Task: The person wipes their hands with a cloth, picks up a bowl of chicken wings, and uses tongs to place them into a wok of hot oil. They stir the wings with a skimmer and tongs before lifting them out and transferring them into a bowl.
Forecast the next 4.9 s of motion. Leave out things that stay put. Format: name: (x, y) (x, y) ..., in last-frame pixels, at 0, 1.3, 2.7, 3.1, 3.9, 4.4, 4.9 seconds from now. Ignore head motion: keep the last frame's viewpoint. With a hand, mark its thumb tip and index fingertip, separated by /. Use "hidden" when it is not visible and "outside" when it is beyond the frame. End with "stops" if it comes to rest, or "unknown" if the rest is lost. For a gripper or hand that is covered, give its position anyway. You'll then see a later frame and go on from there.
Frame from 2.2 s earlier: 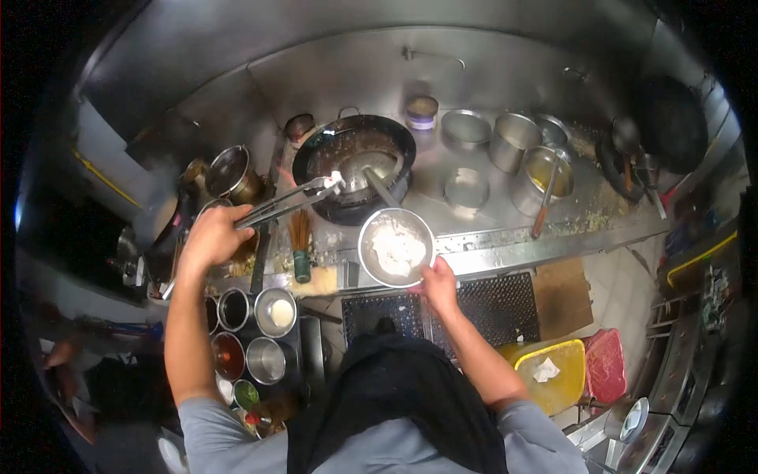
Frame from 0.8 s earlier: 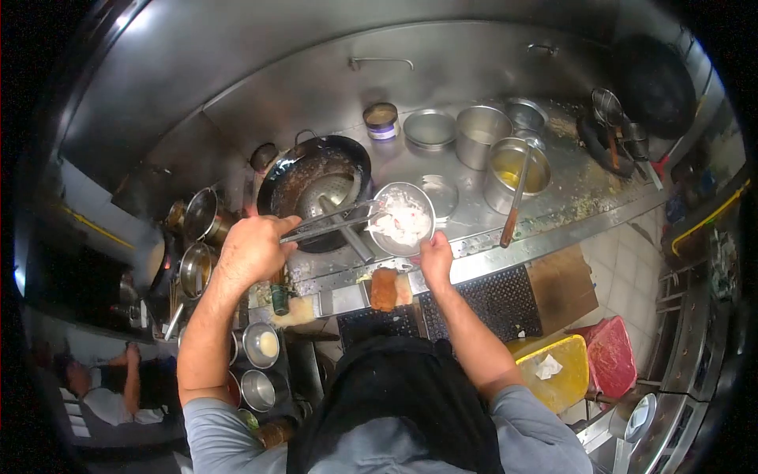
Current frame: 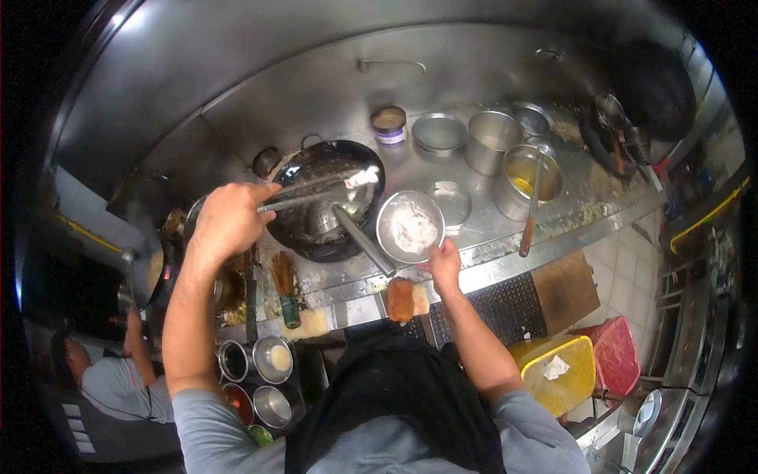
metal tongs: (314, 191) (435, 230) (396, 215) (398, 213) (325, 167) (340, 164) (418, 213)
steel bowl for floured chicken wings: (410, 226) (454, 217) (430, 209) (435, 210) (458, 218) (460, 217) (441, 215)
left hand: (270, 213)/(277, 187) (396, 249)/(399, 227) (354, 234)/(359, 210) (355, 230)/(360, 206) (305, 174)/(301, 175) (327, 179)/(321, 165) (380, 227)/(387, 205)
right hand: (433, 244)/(433, 245) (477, 231)/(478, 235) (456, 222)/(457, 225) (459, 222)/(459, 225) (478, 236)/(475, 232) (482, 234)/(480, 234) (468, 229)/(470, 233)

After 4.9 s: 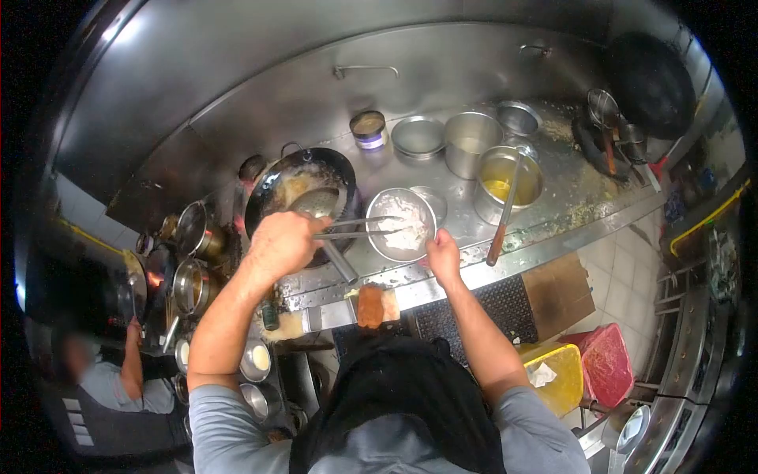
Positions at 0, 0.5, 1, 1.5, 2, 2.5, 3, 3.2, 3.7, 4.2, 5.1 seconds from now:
metal tongs: (355, 228) (248, 205) (230, 208) (337, 231) (261, 210) (237, 224) (264, 218) (318, 239) (287, 206) (281, 170) (305, 212)
steel bowl for floured chicken wings: (400, 224) (385, 223) (387, 221) (380, 220) (365, 218) (369, 215) (381, 218) (376, 218) (381, 220) (401, 222) (383, 215)
left hand: (317, 242)/(325, 221) (221, 228)/(219, 209) (219, 230)/(215, 220) (301, 248)/(306, 226) (224, 237)/(224, 212) (221, 241)/(219, 233) (236, 239)/(230, 219) (286, 255)/(289, 231) (247, 230)/(248, 207) (266, 194)/(261, 186) (271, 232)/(273, 209)
right hand: (429, 238)/(431, 242) (410, 236)/(407, 230) (412, 235)/(409, 232) (408, 232)/(412, 236) (391, 229)/(389, 228) (393, 229)/(390, 223) (409, 230)/(408, 231) (407, 230)/(409, 234) (408, 230)/(409, 232) (426, 237)/(424, 240) (410, 225)/(412, 228)

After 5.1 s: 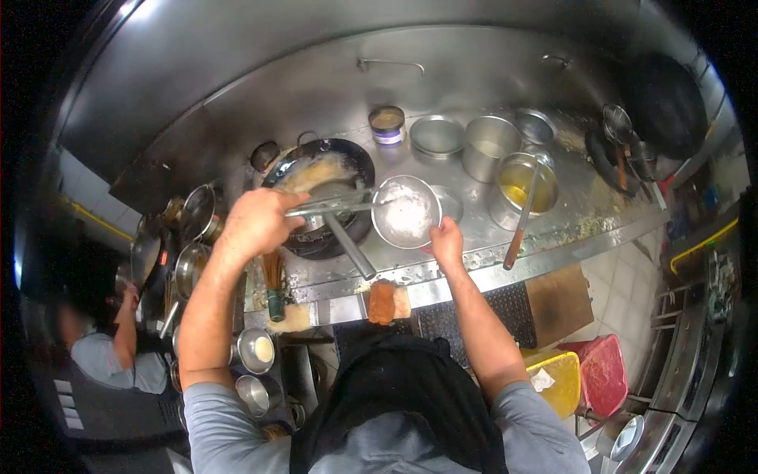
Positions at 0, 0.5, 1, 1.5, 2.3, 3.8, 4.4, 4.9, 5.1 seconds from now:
metal tongs: (338, 203) (264, 192) (311, 203) (387, 235) (310, 205) (384, 244) (332, 233) (253, 237) (245, 230)
steel bowl for floured chicken wings: (406, 212) (390, 211) (403, 213) (419, 220) (390, 213) (433, 213) (403, 219) (393, 233) (392, 249)
left hand: (299, 220)/(303, 196) (244, 210)/(239, 200) (278, 225)/(275, 198) (342, 240)/(352, 218) (271, 225)/(274, 202) (358, 269)/(351, 243) (290, 264)/(293, 244) (248, 257)/(240, 246) (242, 258)/(234, 246)
right hand: (434, 224)/(435, 227) (427, 227)/(425, 227) (435, 226)/(435, 231) (447, 228)/(452, 232) (425, 223)/(424, 223) (457, 222)/(460, 226) (439, 224)/(441, 229) (444, 254)/(444, 256) (443, 270)/(444, 271)

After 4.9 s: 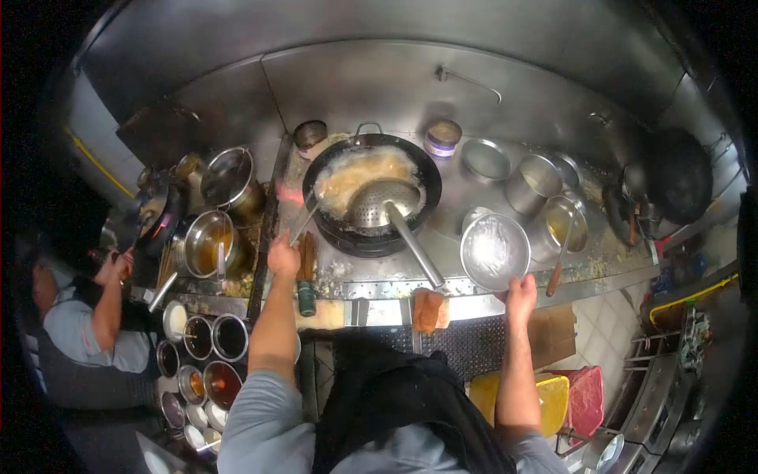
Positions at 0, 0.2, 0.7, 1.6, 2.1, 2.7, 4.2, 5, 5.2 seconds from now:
metal tongs: (304, 220) (302, 211) (375, 264) (507, 373) (592, 357) (602, 278) (509, 191) (349, 305) (339, 292)
steel bowl for floured chicken wings: (495, 251) (497, 266) (547, 372) outside hidden hidden hidden hidden hidden
left hand: (295, 241)/(286, 226) (291, 241)/(283, 225) (363, 318)/(352, 300) (474, 420)/(475, 404) (570, 395)/(567, 390) (588, 322)/(580, 317) (379, 415)/(381, 416) (324, 444)/(322, 439) (323, 454)/(320, 450)
right hand: (513, 276)/(513, 277) (515, 290)/(515, 291) (527, 377)/(528, 372) (526, 457)/(524, 455) (535, 419)/(529, 416) (574, 335)/(569, 325) (518, 207)/(521, 205) (362, 333)/(368, 317) (340, 321)/(344, 311)

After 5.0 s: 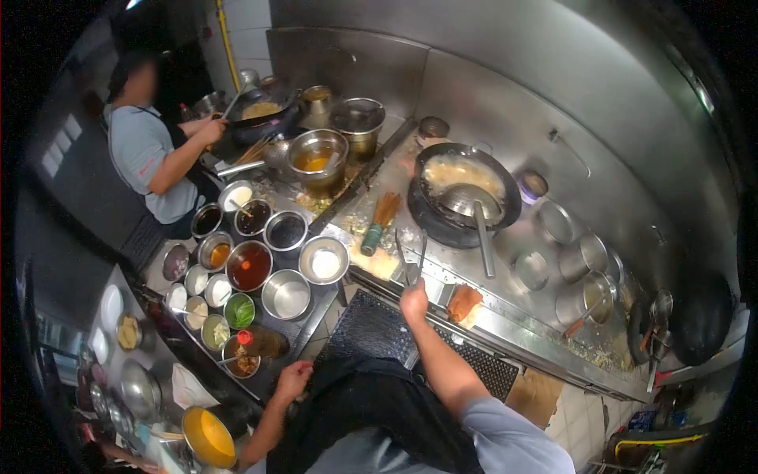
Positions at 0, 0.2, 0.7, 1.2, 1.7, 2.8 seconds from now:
metal tongs: (411, 258) (399, 252) (392, 255) stops
perforated metal skimmer: (478, 218) (478, 218) (478, 218) (478, 218) (484, 220) (497, 228)
left hand: (310, 366)/(310, 361) (302, 375)/(301, 370) (313, 373)/(314, 369) (371, 346)/(368, 344) (499, 272)/(485, 242) (477, 284)/(471, 266)
right hand: (410, 285)/(420, 277) (388, 274)/(395, 269) (397, 302)/(404, 289) (516, 392)/(514, 394) (576, 318)/(573, 319) (577, 329)/(579, 326)

